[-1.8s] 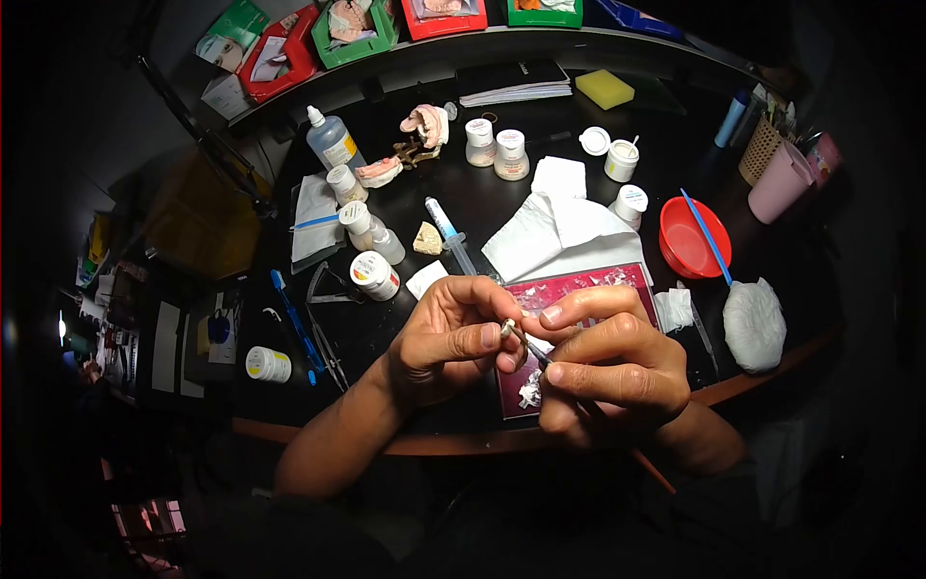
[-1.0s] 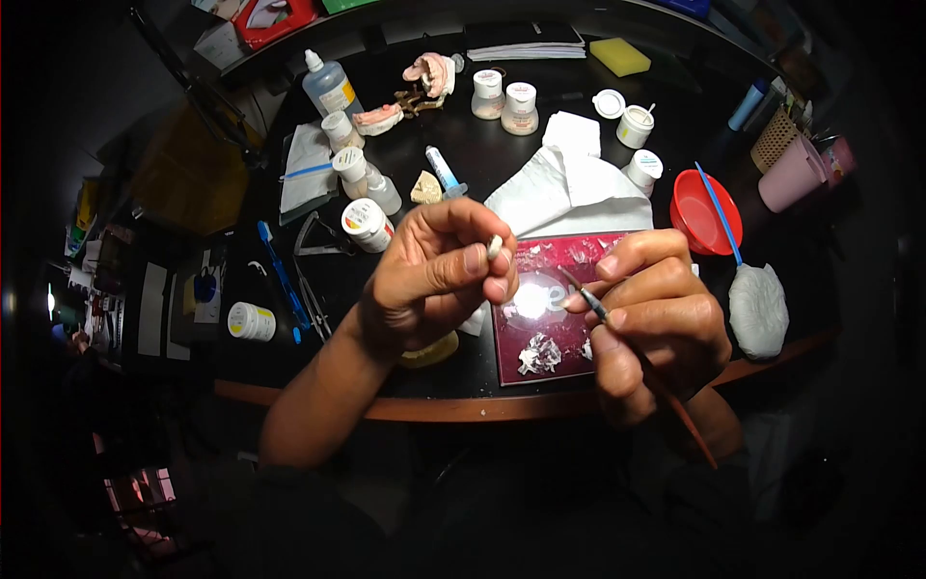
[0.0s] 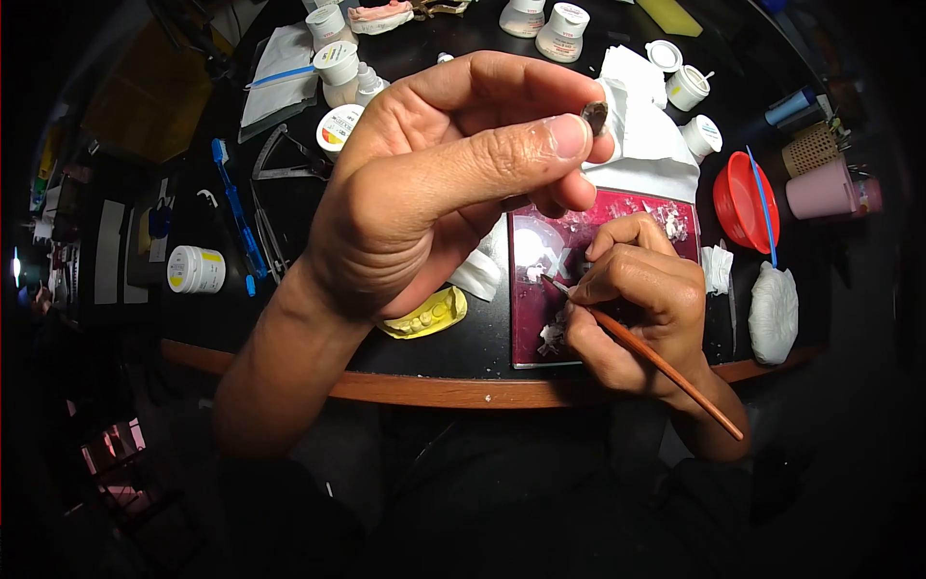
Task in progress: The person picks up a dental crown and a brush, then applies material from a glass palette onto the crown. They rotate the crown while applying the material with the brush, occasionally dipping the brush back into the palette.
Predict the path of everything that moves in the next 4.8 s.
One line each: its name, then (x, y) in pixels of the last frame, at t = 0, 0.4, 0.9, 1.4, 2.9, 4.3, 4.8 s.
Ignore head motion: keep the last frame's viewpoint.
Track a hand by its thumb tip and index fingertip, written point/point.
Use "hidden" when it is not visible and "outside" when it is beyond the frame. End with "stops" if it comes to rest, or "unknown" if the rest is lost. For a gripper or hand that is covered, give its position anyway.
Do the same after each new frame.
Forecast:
small white dental crown: (595, 117) (598, 126) (598, 128) (609, 206) (620, 270) (596, 193) (583, 131)
fine brush with orange-brown wooden handle: (651, 359) (650, 356) (650, 355) (764, 404) (707, 420) (729, 378) (664, 335)
left hand: (534, 131)/(601, 81) (546, 137)/(601, 93) (548, 141)/(598, 100) (565, 208)/(607, 177) (586, 270)/(622, 248) (549, 193)/(597, 159) (506, 141)/(583, 99)
right hand: (585, 312)/(596, 303) (585, 313)/(596, 300) (587, 311)/(595, 302) (718, 335)/(769, 320) (639, 346)/(689, 352) (683, 312)/(709, 311) (592, 304)/(593, 295)

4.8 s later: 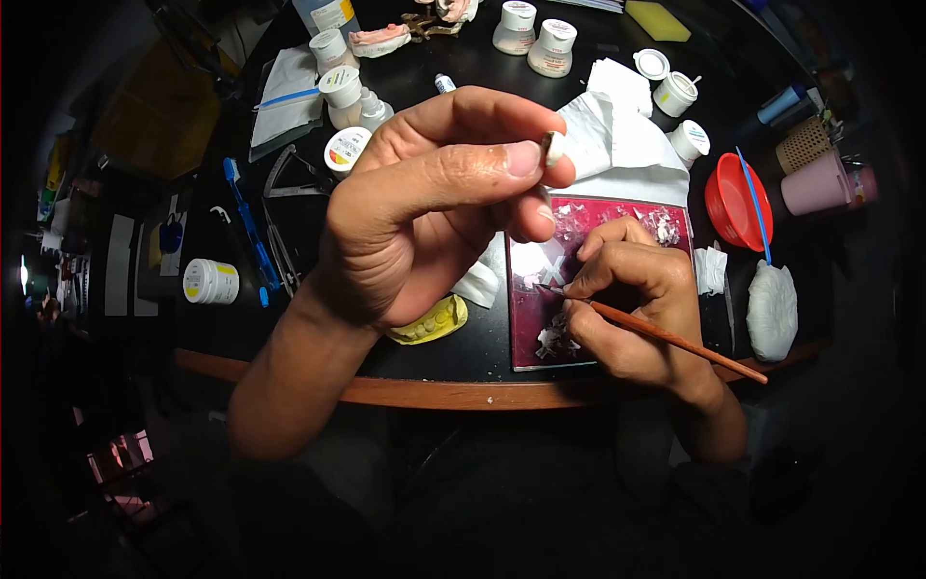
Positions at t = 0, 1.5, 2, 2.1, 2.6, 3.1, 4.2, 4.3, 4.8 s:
small white dental crown: (554, 148) (603, 262) (607, 283) stops
fine brush with orange-brown wooden handle: (654, 333) (725, 396) (707, 409) stops
left hand: (487, 162)/(553, 119) (571, 261)/(600, 242) (580, 278)/(608, 258) (580, 278)/(608, 258) (576, 280)/(607, 260) (578, 276)/(607, 262) (576, 278)/(601, 267) stops
right hand: (584, 307)/(584, 298) (672, 342)/(711, 330) (652, 344)/(691, 348) (648, 347)/(684, 347) (646, 346)/(683, 350) (637, 346)/(678, 351) stops

